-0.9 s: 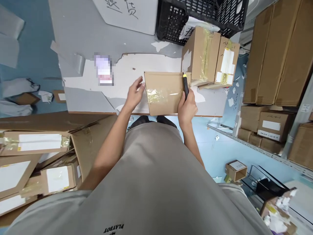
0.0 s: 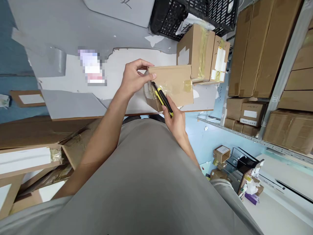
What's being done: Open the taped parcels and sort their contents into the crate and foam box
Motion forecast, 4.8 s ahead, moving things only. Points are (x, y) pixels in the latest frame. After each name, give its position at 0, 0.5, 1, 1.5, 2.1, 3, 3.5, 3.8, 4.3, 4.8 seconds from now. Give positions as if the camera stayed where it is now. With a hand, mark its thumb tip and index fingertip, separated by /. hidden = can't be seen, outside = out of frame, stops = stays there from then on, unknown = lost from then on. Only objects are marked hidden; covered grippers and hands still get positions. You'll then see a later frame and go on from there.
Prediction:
black and yellow utility knife: (163, 99) (158, 96) (158, 102) (157, 101) (162, 107) (157, 104) (162, 110) (163, 111) (162, 111) (182, 101)
left hand: (156, 72)/(152, 67) (157, 73)/(154, 67) (161, 74)/(155, 69) (160, 75)/(156, 67) (158, 74)/(151, 67) (159, 79)/(154, 71) (159, 81)/(155, 71) (158, 81)/(155, 70) (158, 81)/(154, 72) (158, 82)/(153, 74)
right hand: (164, 107)/(164, 93) (154, 109)/(162, 93) (162, 119)/(165, 101) (161, 120)/(164, 102) (167, 119)/(167, 104) (165, 126)/(162, 105) (169, 129)/(167, 109) stops

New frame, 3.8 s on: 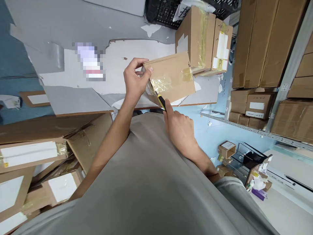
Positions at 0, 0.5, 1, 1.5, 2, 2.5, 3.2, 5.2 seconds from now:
taped cardboard parcel with handwritten numbers: (170, 79) (169, 79) (169, 78) (168, 79) (161, 87) (157, 85) (161, 85) (155, 88)
black and yellow utility knife: (161, 101) (160, 101) (181, 90) (198, 81) (189, 91) (188, 94) (189, 88) (193, 86)
left hand: (154, 68)/(151, 58) (155, 69)/(150, 60) (155, 70)/(149, 62) (152, 68)/(145, 62) (148, 66)/(138, 65) (145, 65)/(134, 65) (148, 64)/(140, 66) (136, 68)/(125, 71)

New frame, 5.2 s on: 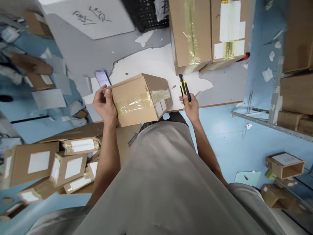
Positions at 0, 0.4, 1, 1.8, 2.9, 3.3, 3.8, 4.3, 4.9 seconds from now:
taped cardboard parcel with handwritten numbers: (140, 99) (135, 103) (160, 94) (149, 95) (149, 93) (151, 93) (154, 92) (146, 94) (144, 90)
black and yellow utility knife: (185, 89) (168, 89) (187, 85) (145, 101) (140, 100) (158, 95) (192, 91) (188, 84) (178, 84)
left hand: (107, 88)/(109, 90) (98, 95)/(103, 107) unknown
right hand: (184, 93)/(181, 97) (166, 87)/(165, 94) (186, 89)/(187, 91) (145, 106)/(150, 99) (142, 103)/(144, 97) (161, 98)/(165, 93) (195, 92)/(195, 91) (185, 87)/(186, 91) (174, 90)/(174, 84)

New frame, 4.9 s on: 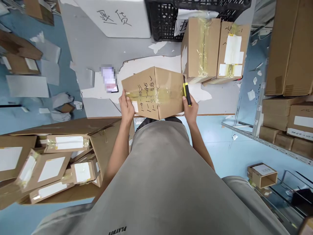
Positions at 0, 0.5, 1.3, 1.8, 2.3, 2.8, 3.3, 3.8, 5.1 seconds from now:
black and yellow utility knife: (187, 91) (176, 91) (143, 108) (139, 107) (138, 115) (136, 108) (136, 107) (138, 112) (138, 117)
left hand: (129, 94)/(127, 89) (139, 86)/(140, 81) (142, 84)/(139, 79) (141, 84)/(139, 78) (140, 84)/(139, 79) (139, 83)/(138, 78) (139, 84)/(137, 78) (137, 84)/(138, 77) (136, 85)/(137, 78)
right hand: (184, 96)/(183, 91) (178, 99)/(180, 89) (140, 117)/(146, 101) (138, 117)/(144, 101) (138, 123)/(142, 105) (137, 118)/(141, 102) (139, 115)/(142, 101) (141, 125)/(141, 107) (143, 133)/(142, 116)

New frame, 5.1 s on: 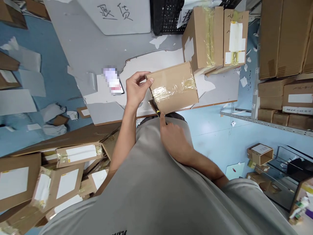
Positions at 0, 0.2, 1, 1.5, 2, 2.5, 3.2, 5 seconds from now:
taped cardboard parcel with handwritten numbers: (173, 88) (172, 88) (172, 88) (171, 88) (171, 88) (172, 87) (158, 91) (183, 82)
black and yellow utility knife: (158, 112) (160, 115) (203, 91) (203, 88) (203, 84) (200, 98) (200, 93) hidden
left hand: (154, 79)/(150, 74) (154, 81)/(151, 73) (162, 81)/(148, 66) (162, 80)/(147, 68) (163, 83)/(145, 71) (162, 81)/(144, 71) (144, 83)/(127, 72) (157, 83)/(155, 89)
right hand: (167, 127)/(161, 111) (167, 128)/(162, 114) (201, 100)/(202, 88) (199, 100)/(200, 86) (194, 101)/(200, 84) (199, 108)/(199, 96) (199, 94)/(204, 88) (204, 79)/(211, 67)

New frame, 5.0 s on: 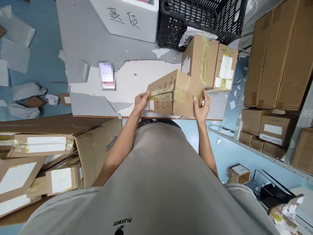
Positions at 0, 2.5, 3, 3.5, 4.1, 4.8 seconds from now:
taped cardboard parcel with handwritten numbers: (175, 95) hidden (144, 36) (146, 33) (147, 37) (147, 37)

